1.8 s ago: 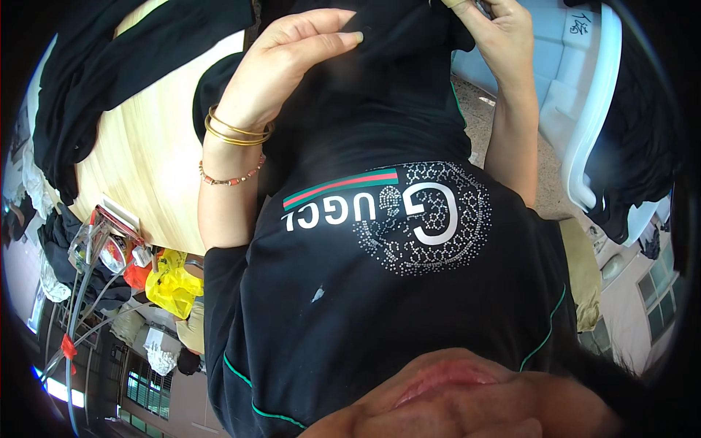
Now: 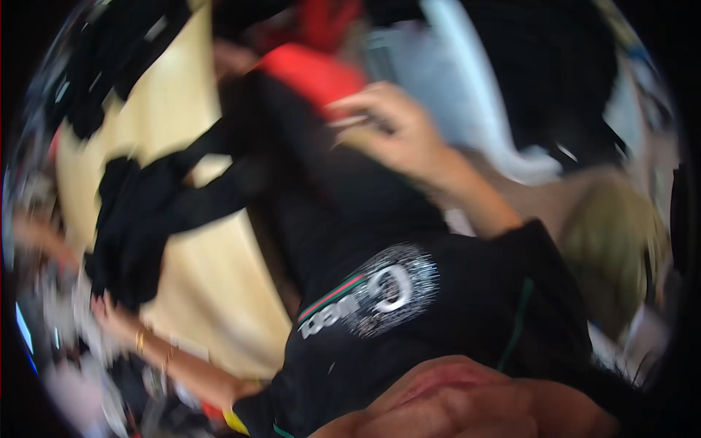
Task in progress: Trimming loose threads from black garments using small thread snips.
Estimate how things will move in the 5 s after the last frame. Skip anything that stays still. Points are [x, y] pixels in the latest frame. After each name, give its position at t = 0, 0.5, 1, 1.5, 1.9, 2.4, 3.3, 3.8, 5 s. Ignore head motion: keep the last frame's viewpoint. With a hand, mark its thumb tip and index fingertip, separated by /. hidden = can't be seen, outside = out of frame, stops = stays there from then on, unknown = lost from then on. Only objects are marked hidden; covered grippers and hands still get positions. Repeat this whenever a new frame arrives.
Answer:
small metal thread snips: [375, 120] [564, 97] [620, 104] [618, 99] [612, 101] [568, 102] [253, 187] hidden hidden
black garment: [142, 224] [87, 196] [87, 196] [87, 196] [87, 196] [87, 196] [87, 196] [87, 196] hidden
bundle of black garments: hidden [561, 88] [561, 88] [570, 101] [577, 91] [454, 134] [279, 236] [319, 168] [387, 175]
bundle of black garments: hidden hidden hidden hidden hidden [584, 141] [584, 141] [584, 141] [559, 118]
left hand: [110, 290]/[98, 285] [292, 76]/[297, 52] [543, 88]/[518, 50] [572, 82]/[518, 38] [575, 95]/[541, 58] [274, 164]/[296, 161] [239, 360]/[219, 326] [291, 235]/[274, 230] [561, 91]/[573, 75]
right hand: [350, 140]/[347, 107] [566, 59]/[563, 54] [609, 88]/[607, 105] [602, 87]/[600, 93] [599, 94]/[596, 90] [544, 107]/[533, 72] [248, 240]/[243, 212] [318, 84]/[337, 64] [594, 71]/[598, 73]

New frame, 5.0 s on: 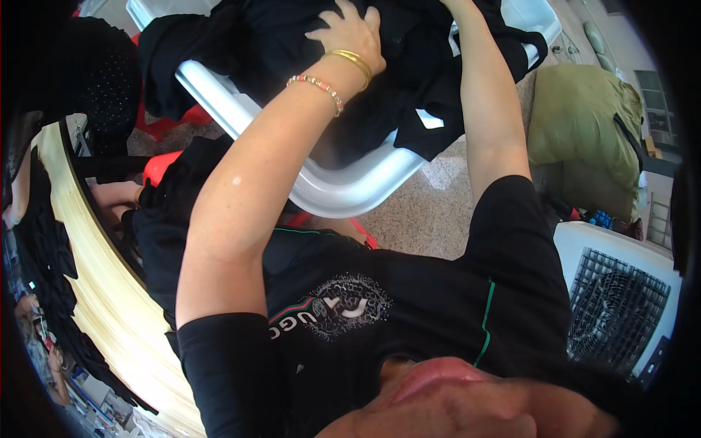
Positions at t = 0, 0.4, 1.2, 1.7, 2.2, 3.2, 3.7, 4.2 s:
small metal thread snips: hidden hidden outside [494, 37] [368, 132] [220, 280] [215, 267] [264, 304]
bundle of black garments: [400, 55] [358, 62] [361, 11] [378, 4] [179, 227] [213, 315] [200, 339] [200, 339]
black buttoned garment: hidden hidden hidden hidden hidden [207, 289] [191, 317] [232, 269]
left hand: [368, 32]/[370, 2] [271, 60]/[274, 14] [267, 132]/[271, 93] [326, 78]/outside [121, 220]/[63, 205] [164, 363]/[145, 363] [144, 395]/[123, 395] [210, 269]/[205, 264]
right hand: outside outside outside [467, 26]/[435, 8] [191, 383]/[131, 384] [217, 301]/[210, 298] [208, 292]/[205, 284] [280, 330]/[271, 329]

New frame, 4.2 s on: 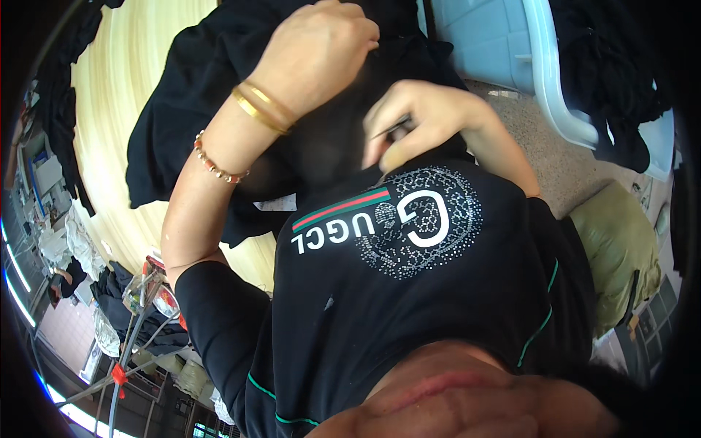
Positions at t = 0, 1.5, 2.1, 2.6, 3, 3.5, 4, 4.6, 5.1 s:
small metal thread snips: [396, 129] [357, 36] [355, 54] [358, 62] [341, 48] [318, 44] [256, 41] [295, 68] [255, 71]
black buttoned garment: [367, 71] [339, 105] [336, 113] [340, 115] [338, 110] [249, 118] [255, 100] [269, 101] [267, 109]
left hand: [373, 44]/[370, 36] [303, 74]/[313, 54] [312, 85]/[325, 77] [318, 83]/[332, 72] [280, 92]/[289, 72] [174, 161]/[175, 143] [191, 128]/[160, 114] [212, 128]/[199, 124] [221, 131]/[202, 127]
right hand: [389, 171]/[371, 163] [357, 55]/[334, 22] [361, 67]/[336, 40] [367, 74]/[342, 48] [348, 59]/[329, 34] [303, 69]/[270, 37] [242, 65]/[232, 45] [274, 62]/[243, 55] [266, 99]/[225, 71]

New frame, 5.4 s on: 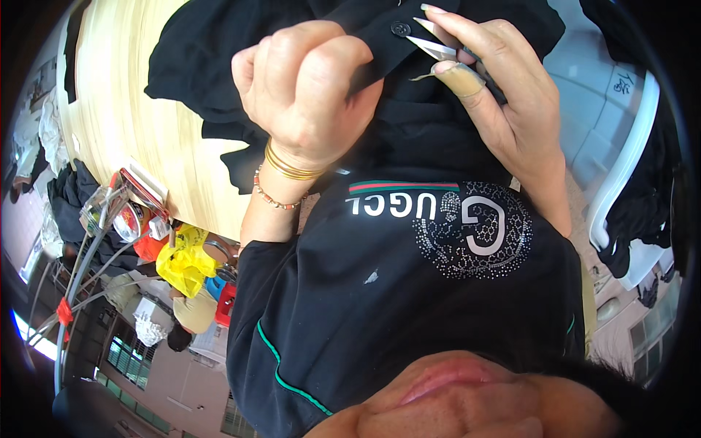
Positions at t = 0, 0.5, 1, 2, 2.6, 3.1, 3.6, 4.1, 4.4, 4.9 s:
small metal thread snips: [440, 43] [428, 51] [424, 50] [510, 34] [536, 37] [485, 17] [483, 18] [495, 1] [449, 24] [403, 21]
black buttoned garment: [394, 71] [397, 85] [399, 90] [416, 61] [435, 60] [412, 65] [411, 63] [420, 62] [383, 80] [372, 91]
left hand: [362, 65]/[368, 54] [372, 68]/[383, 65] [371, 68]/[389, 67] [366, 92]/[381, 103] [402, 11]/outside outside outside [358, 17]/outside [313, 40]/outside [345, 38]/outside
right hand: [437, 72]/[425, 15] [428, 80]/[417, 25] [425, 75]/[417, 25] [456, 40]/[455, 35] [486, 26]/[491, 3] [470, 24]/outside [464, 27]/outside [482, 18]/outside [438, 41]/outside [407, 35]/outside

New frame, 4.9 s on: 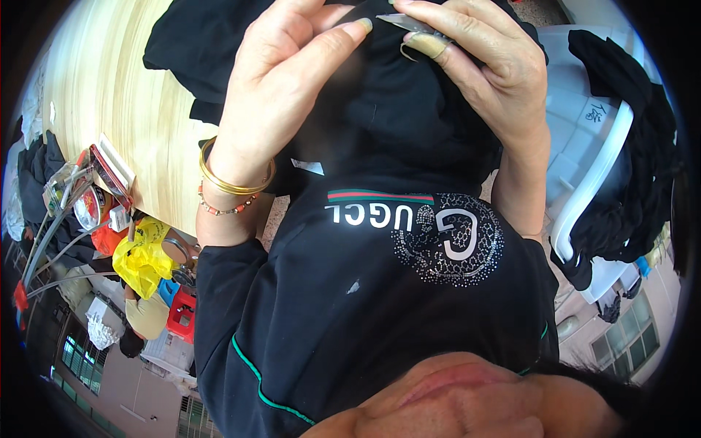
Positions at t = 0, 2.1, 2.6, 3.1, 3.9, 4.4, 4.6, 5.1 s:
small metal thread snips: [414, 26] hidden hidden hidden [504, 148] [491, 160] [498, 163] [495, 140]
black buttoned garment: [378, 82] hidden outside stops
black buttoned garment: hidden [396, 51] [396, 51] [448, 101] [422, 85] [425, 96] stops
right hand: [413, 40]/outside [582, 71]/[582, 38] [565, 81]/[564, 59] [531, 109]/[536, 91] [486, 143]/[502, 130] [476, 152]/[479, 148] [481, 153]/[488, 146] [485, 135]/[496, 128]

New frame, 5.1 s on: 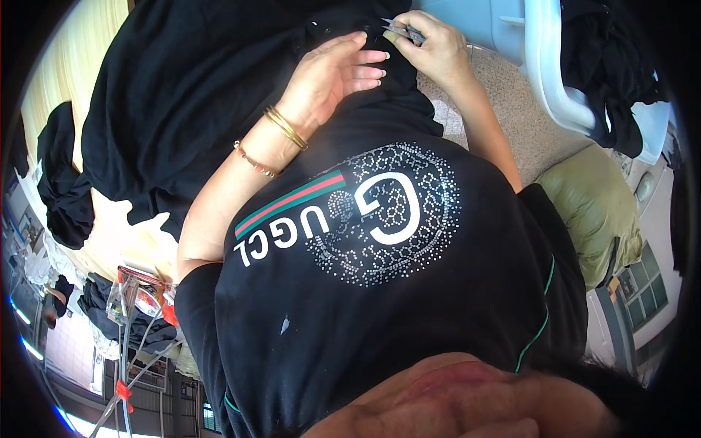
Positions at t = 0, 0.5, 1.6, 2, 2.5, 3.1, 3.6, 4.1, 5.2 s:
small metal thread snips: [405, 32] [433, 45] [388, 46] [414, 26] [375, 22] [393, 22] [371, 7] outside outside
black buttoned garment: [307, 44] [351, 53] [347, 59] [326, 54] [299, 33] [302, 38] [315, 32] [312, 52] [342, 37]
left hand: [358, 38]/[369, 37] [333, 49]/[336, 40] [321, 50]/[331, 37] [258, 12]/[259, 0] outside outside [257, 3]/outside outside [296, 7]/outside
right hand: [389, 36]/[396, 19] [401, 68]/[399, 49] [392, 59]/[369, 28] [357, 63]/outside [361, 27]/[351, 5] [377, 30]/[367, 15] outside [325, 10]/outside outside

